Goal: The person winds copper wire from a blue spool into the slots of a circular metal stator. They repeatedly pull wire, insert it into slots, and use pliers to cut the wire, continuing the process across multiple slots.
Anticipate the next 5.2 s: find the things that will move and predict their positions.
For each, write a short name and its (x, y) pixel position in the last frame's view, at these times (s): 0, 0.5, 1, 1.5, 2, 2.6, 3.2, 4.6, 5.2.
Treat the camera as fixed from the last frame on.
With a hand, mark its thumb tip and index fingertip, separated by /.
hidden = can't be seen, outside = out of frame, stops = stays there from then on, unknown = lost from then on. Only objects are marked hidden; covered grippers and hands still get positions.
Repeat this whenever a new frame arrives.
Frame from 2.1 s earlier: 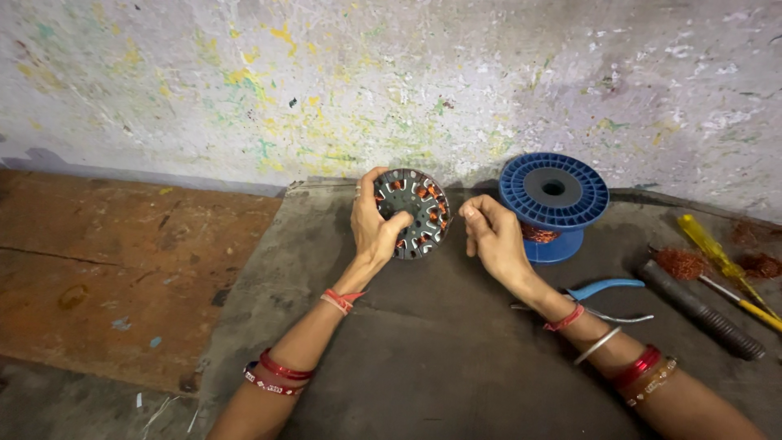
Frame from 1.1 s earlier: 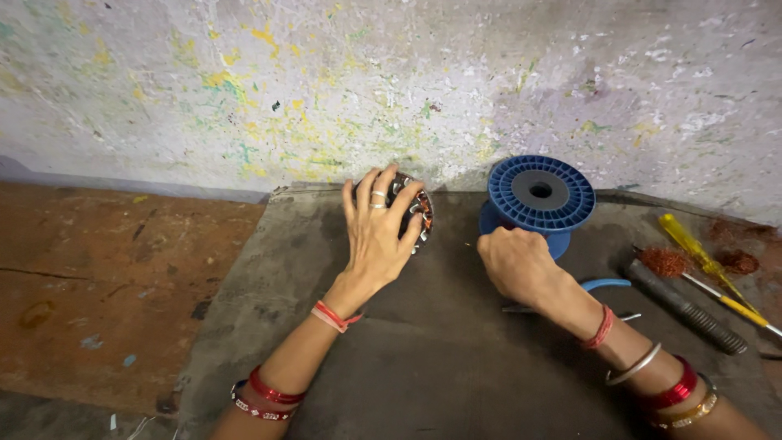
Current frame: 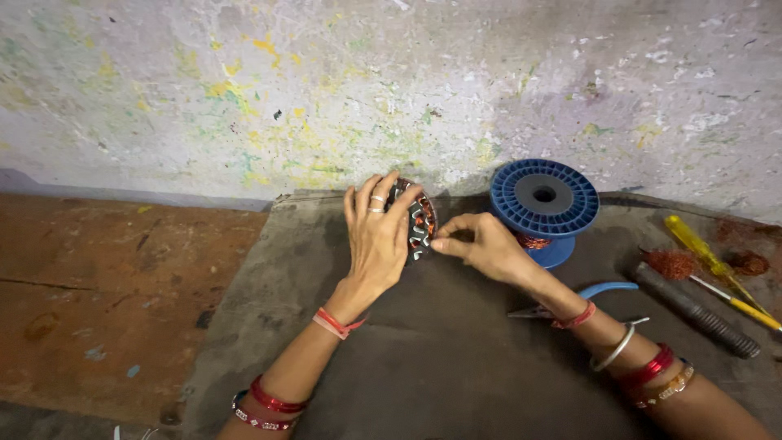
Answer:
blue spool of copper wire: (542, 210) (542, 210) (542, 210) (535, 208) (534, 217) (541, 222) (526, 218) (541, 208) (541, 208)
left hand: (403, 212)/(417, 187) (401, 213)/(409, 184) (445, 252)/(449, 227) (491, 314)/(475, 306) (477, 283)/(465, 282) (459, 273)/(472, 262) (446, 262)/(471, 239) (410, 214)/(387, 172) (400, 214)/(380, 173)
right hand: (439, 243)/(441, 242) (460, 228)/(457, 232) (454, 234)/(451, 231) (475, 203)/(518, 167) (522, 217)/(542, 178) (530, 244)/(540, 196) (495, 238)/(511, 179) (443, 263)/(446, 258) (454, 250)/(449, 203)

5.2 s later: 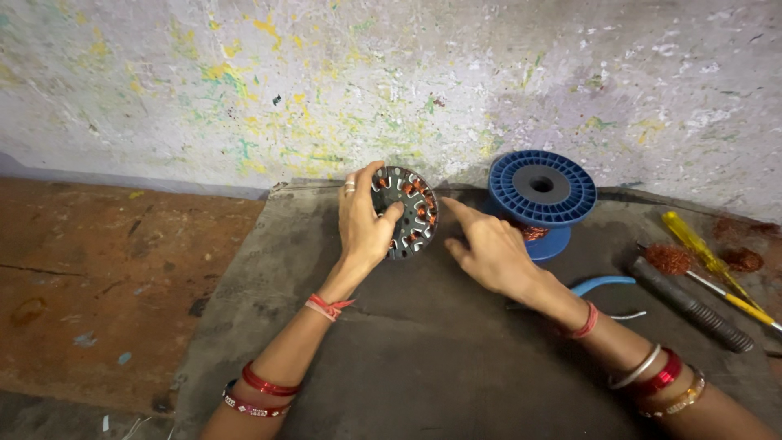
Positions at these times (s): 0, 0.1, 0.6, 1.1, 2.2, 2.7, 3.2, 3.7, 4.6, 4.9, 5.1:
right hand: (452, 242)/(448, 195) (447, 240)/(447, 208) (454, 219)/(453, 217) (476, 261)/(471, 263) (449, 216)/(444, 225) (486, 254)/(490, 250) (441, 247)/(439, 240) (447, 216)/(438, 230) (501, 249)/(503, 252) (437, 244)/(442, 188) (433, 241)/(438, 215)

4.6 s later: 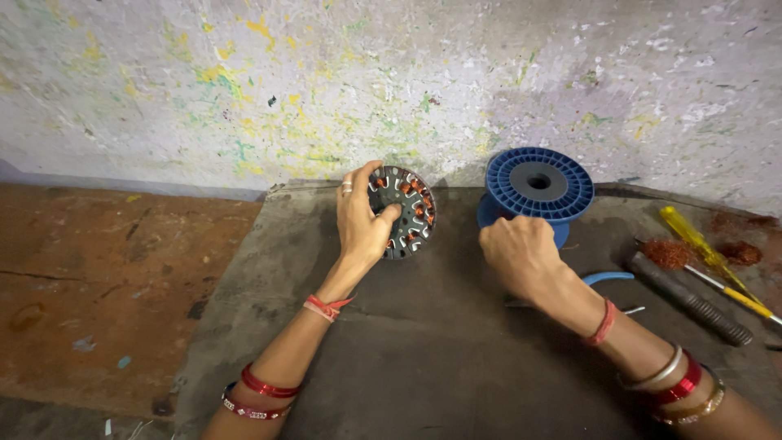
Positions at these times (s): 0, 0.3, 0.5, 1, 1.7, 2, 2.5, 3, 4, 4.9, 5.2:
blue spool of copper wire: (536, 198) (536, 198) (536, 198) (536, 198) (536, 198) (536, 198) (536, 198) (519, 203) (528, 203) (562, 209) (560, 209)
left hand: (395, 209)/(377, 165) (396, 208)/(378, 164) (395, 209)/(379, 164) (396, 210)/(378, 165) (395, 209)/(378, 164) (395, 209)/(378, 164) (396, 208)/(378, 164) (483, 315)/(488, 312) (491, 363)/(469, 365) (478, 339)/(455, 349) (480, 336)/(457, 347)
right hand: (499, 246)/(500, 249) (434, 242)/(438, 186) (431, 239)/(436, 213) (428, 252)/(435, 262) (436, 236)/(441, 186) (449, 223)/(442, 228) (483, 263)/(478, 269) (515, 231)/(502, 213) (496, 219)/(528, 176) (556, 243)/(537, 178) (525, 218)/(558, 179)

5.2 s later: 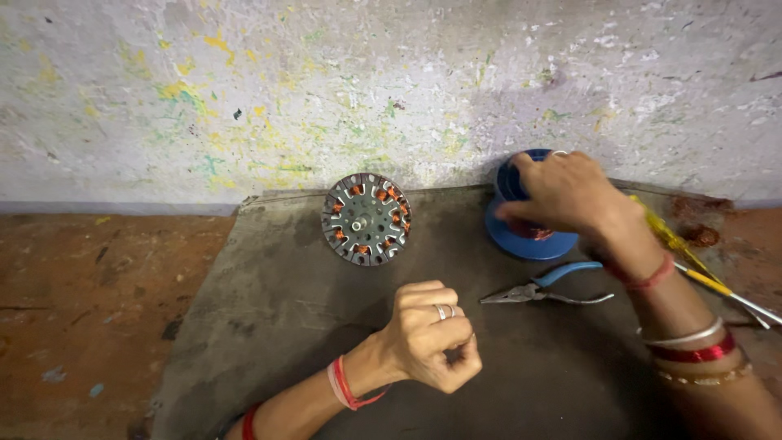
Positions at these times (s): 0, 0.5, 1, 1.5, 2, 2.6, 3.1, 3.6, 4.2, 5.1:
blue spool of copper wire: (534, 204) (526, 198) (528, 208) (528, 203) (537, 203) (540, 203) (544, 203) (544, 203) (540, 203) (512, 203)
left hand: (463, 334)/(441, 347) (465, 326)/(444, 337) (475, 323)/(459, 332) (477, 313)/(458, 318) (466, 291)/(449, 294) (456, 278)/(455, 271) (512, 343)/(502, 275) (527, 307)/(543, 283) (467, 284)/(468, 249) (459, 265)/(461, 259)
right hand: (501, 215)/(531, 174) (493, 200)/(525, 163) (494, 211)/(525, 170) (493, 203)/(526, 154) (517, 228)/(544, 180) (495, 212)/(524, 151) (424, 268)/(414, 250) (406, 258)/(409, 251) (508, 202)/(538, 161) (499, 228)/(517, 193)

